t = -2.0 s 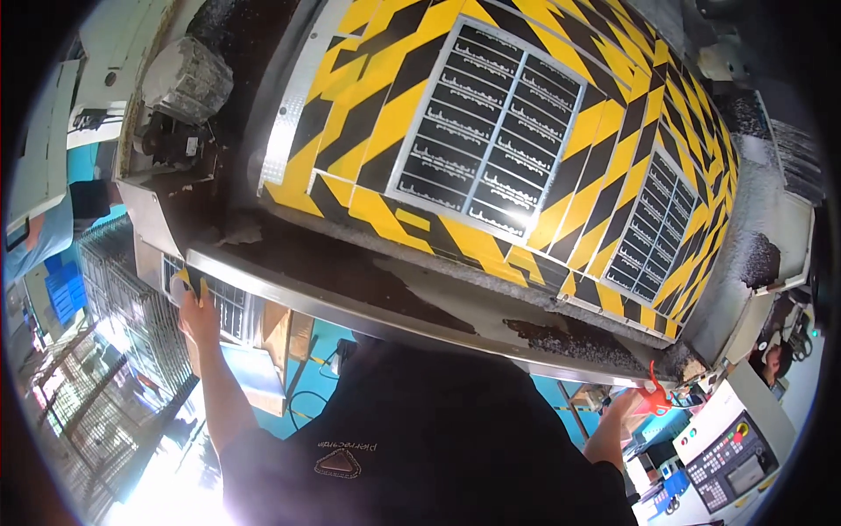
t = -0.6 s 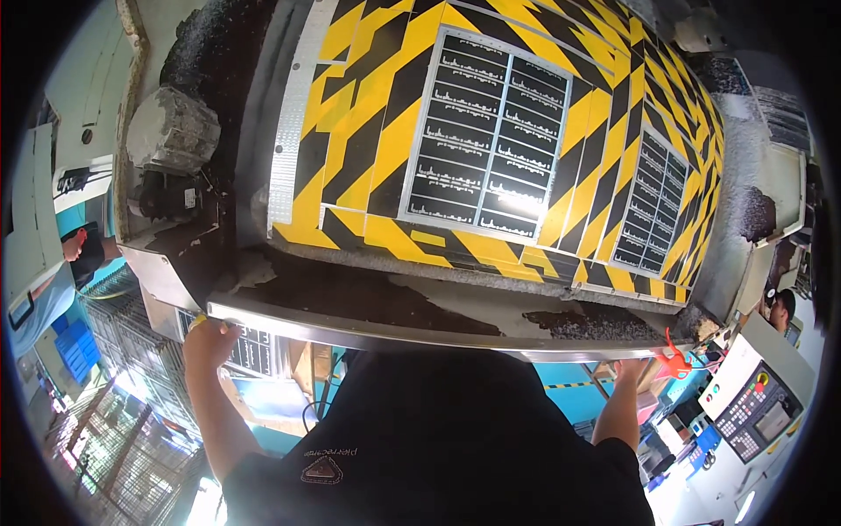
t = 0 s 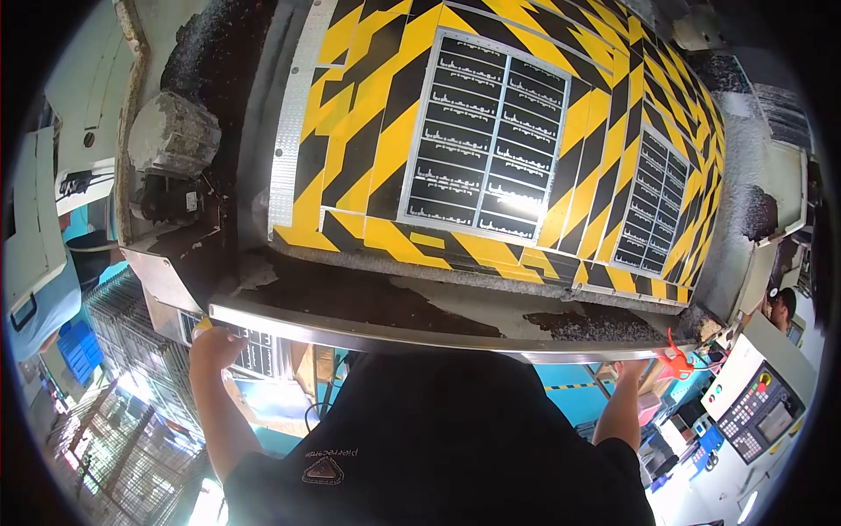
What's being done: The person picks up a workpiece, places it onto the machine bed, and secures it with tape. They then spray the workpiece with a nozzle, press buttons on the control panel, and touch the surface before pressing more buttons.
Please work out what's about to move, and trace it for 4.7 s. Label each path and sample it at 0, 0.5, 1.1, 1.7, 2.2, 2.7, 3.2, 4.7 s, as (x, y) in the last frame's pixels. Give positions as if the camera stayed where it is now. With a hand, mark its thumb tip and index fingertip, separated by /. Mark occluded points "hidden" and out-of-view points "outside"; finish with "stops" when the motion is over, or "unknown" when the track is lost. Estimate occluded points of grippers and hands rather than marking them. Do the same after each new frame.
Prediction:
left hand: (244, 341)/(233, 344) (294, 278)/(290, 269) (368, 252)/(353, 239) (387, 247)/(367, 238) (382, 248)/(366, 243) (401, 259)/(386, 243) (440, 229)/(425, 207) outside
right hand: (644, 339)/(640, 336) (633, 351)/(641, 345) (690, 319)/(704, 330) (699, 321)/(716, 332) (754, 365)/(761, 376) (706, 309)/(712, 312) (701, 274)/(715, 289) (648, 355)/(635, 345)

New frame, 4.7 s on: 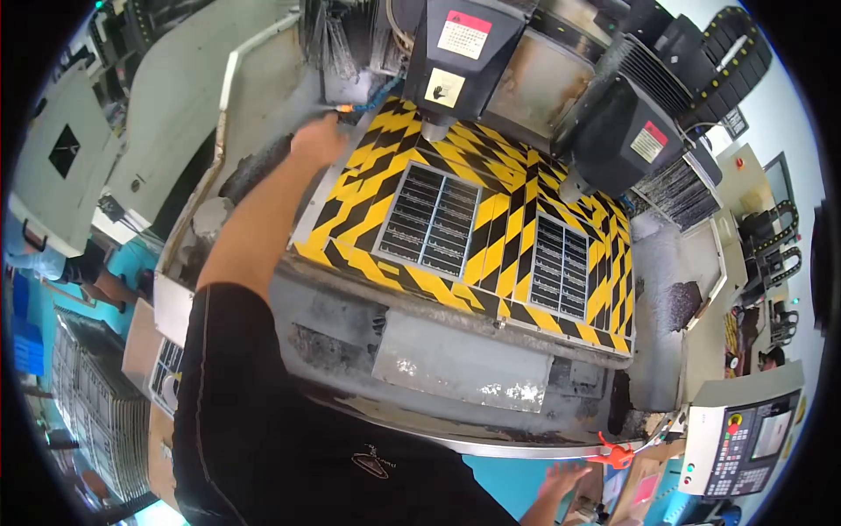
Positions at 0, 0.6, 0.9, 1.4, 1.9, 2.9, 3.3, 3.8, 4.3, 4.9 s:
blue coolant hose with orange nozzle: (368, 103) (385, 92) (379, 94) (392, 103) (407, 108) stops
left hand: (349, 148)/(338, 132) (392, 108)/(381, 115) (396, 105)/(395, 122) (415, 124)/(411, 126) (415, 123)/(413, 127) (405, 119)/(405, 123) (412, 120)/(408, 126) (408, 124)/(401, 125) (401, 129)/(393, 132) (400, 124)/(392, 127)
right hand: (593, 462)/(582, 460) (568, 447)/(563, 447) (568, 446)/(564, 446) (569, 448)/(565, 446) (561, 452)/(561, 453) (560, 450)/(563, 452) stops

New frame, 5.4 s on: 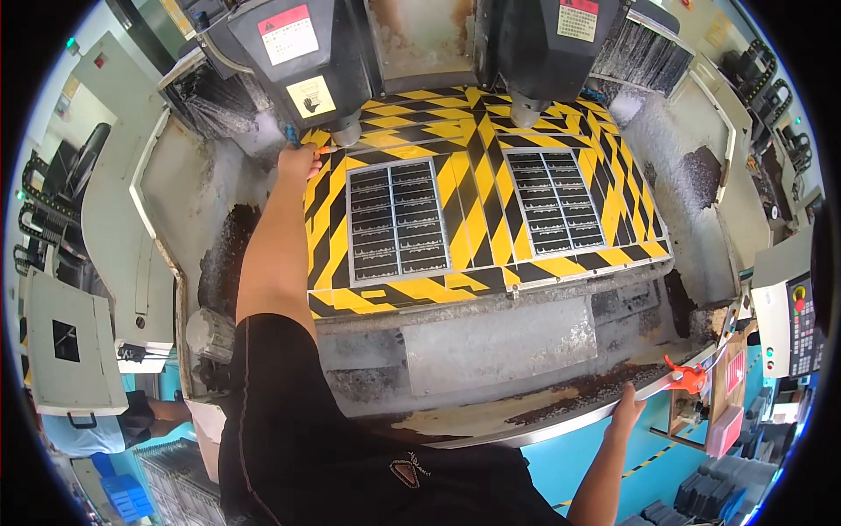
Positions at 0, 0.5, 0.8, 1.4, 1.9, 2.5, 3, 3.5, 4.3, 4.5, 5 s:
left hand: (315, 145)/(312, 148) (284, 113)/(277, 110) (275, 101)/(279, 109) (276, 105)/(273, 108) (268, 99)/(261, 92) (266, 100)/(262, 92) (267, 97)/(263, 92) (270, 98)/(264, 96) (311, 145)/(309, 151) stops

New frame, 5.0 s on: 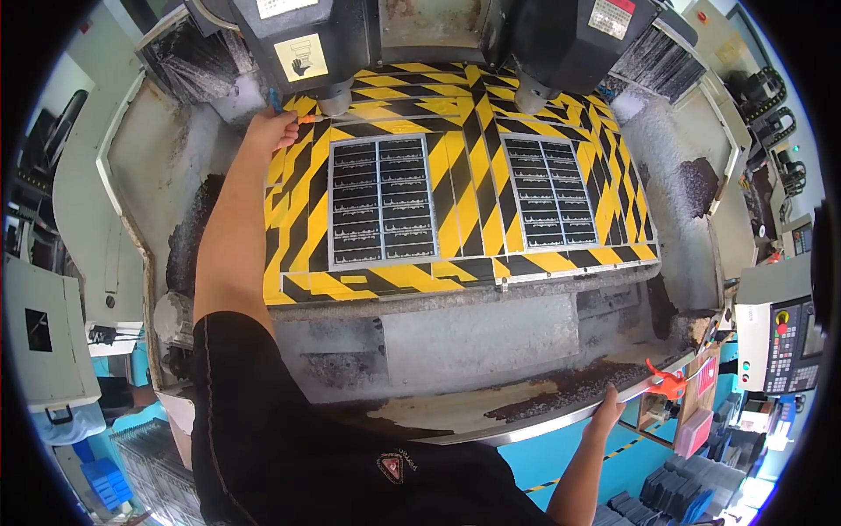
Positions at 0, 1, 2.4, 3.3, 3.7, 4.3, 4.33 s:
blue coolant hose with orange nozzle: hidden hidden (624, 98) (631, 97) (602, 87) (578, 91) (578, 91)
left hand: (294, 111)/(294, 115) (295, 111)/(294, 115) (333, 375)/(322, 365) (373, 418)/(356, 409) (376, 418)/(361, 408) (366, 418)/(355, 409) (364, 418)/(354, 410)
right hand: (611, 386)/(616, 381) (610, 385)/(616, 381) (642, 211)/(645, 208) (576, 62)/(579, 65) (587, 94)/(596, 89) (564, 95)/(555, 108) (563, 95)/(553, 109)

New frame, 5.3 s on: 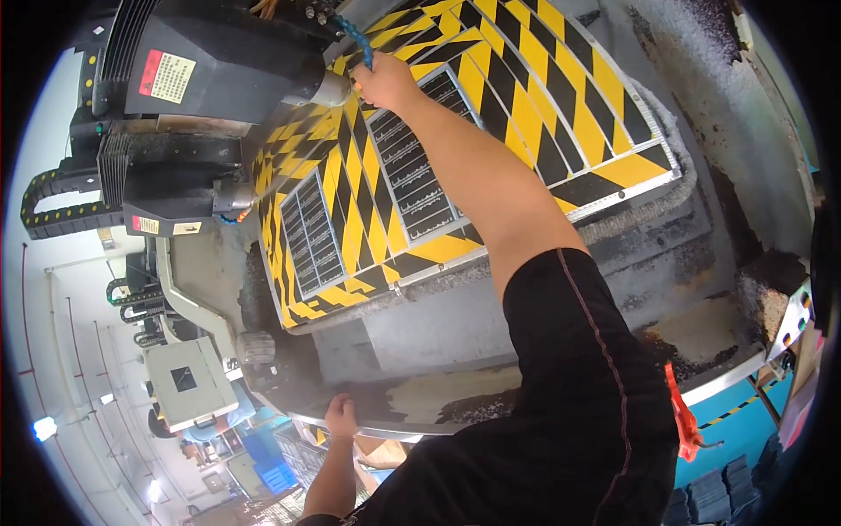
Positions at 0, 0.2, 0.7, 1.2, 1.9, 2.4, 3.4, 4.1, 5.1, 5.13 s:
blue coolant hose with orange nozzle: (364, 47) (363, 46) (361, 52) (369, 49) (369, 40) (362, 42) (362, 45) (357, 45) (380, 58) (380, 58)
left hand: (347, 400)/(345, 394) (346, 403)/(345, 396) (343, 401)/(344, 396) (348, 400)/(346, 394) (347, 398)/(345, 394) (346, 401)/(347, 397) (343, 399)/(344, 394) (343, 399)/(343, 395) (338, 385)/(336, 375) (330, 393)/(330, 381)
right hand: (355, 69)/(365, 77) (351, 67)/(358, 79) (350, 64)/(356, 81) (352, 64)/(362, 75) (356, 59)/(365, 67) (354, 64)/(365, 67) (351, 68)/(368, 73) (349, 69)/(366, 73) (514, 422)/(507, 384) (548, 457)/(536, 421)

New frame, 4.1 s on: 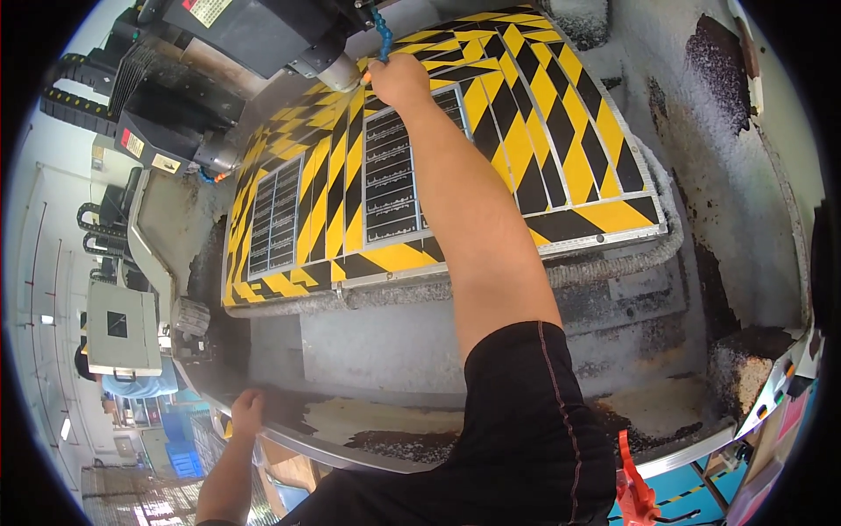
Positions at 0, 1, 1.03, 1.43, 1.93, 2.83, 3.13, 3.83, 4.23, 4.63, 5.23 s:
orange air blow gun: (635, 492) (635, 492) (635, 492) (635, 492) (633, 451) outside outside outside outside outside (328, 478)
blue coolant hose with orange nozzle: (385, 43) (393, 71) stops
left hand: (260, 396)/(261, 393) (258, 379)/(260, 369) (247, 384)/(251, 373) (316, 472)/(325, 468) (412, 521)/(421, 506) (457, 521)/(459, 515) (452, 523)/(457, 514) outside outside outside/(383, 516) (274, 405)/(265, 395)
right hand: (370, 64)/(384, 73) (429, 461)/(432, 418) (464, 511)/(457, 468) (737, 432)/(759, 409) (610, 434)/(643, 402) outside outside outside (580, 505)/(612, 490) (737, 363)/(790, 332) (755, 348)/(793, 337)

